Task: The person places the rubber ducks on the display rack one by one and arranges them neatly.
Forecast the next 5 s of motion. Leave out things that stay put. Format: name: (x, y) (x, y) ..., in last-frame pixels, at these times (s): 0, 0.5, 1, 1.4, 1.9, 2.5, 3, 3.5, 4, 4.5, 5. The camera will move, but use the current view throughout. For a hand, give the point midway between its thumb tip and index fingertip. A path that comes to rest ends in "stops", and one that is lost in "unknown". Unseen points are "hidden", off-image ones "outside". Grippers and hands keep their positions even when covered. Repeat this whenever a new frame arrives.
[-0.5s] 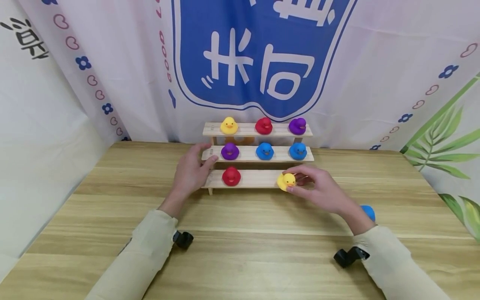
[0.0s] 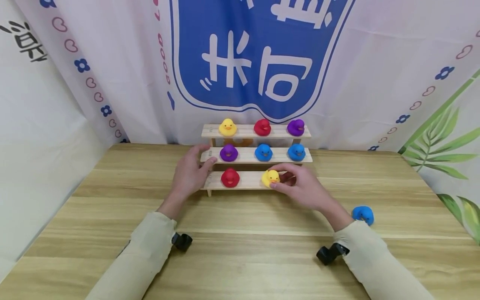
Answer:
right hand: (263, 179) (259, 178) (260, 179) (260, 179) (274, 179) (308, 180) (335, 188) (349, 199) (351, 209) (351, 215) (347, 207)

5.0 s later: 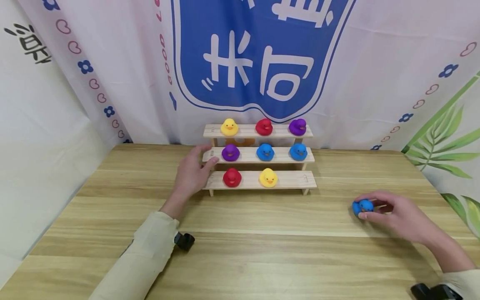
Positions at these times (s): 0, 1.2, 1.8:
blue rubber duck: (363, 208) (317, 180) (301, 176)
right hand: (349, 207) (307, 181) (293, 176)

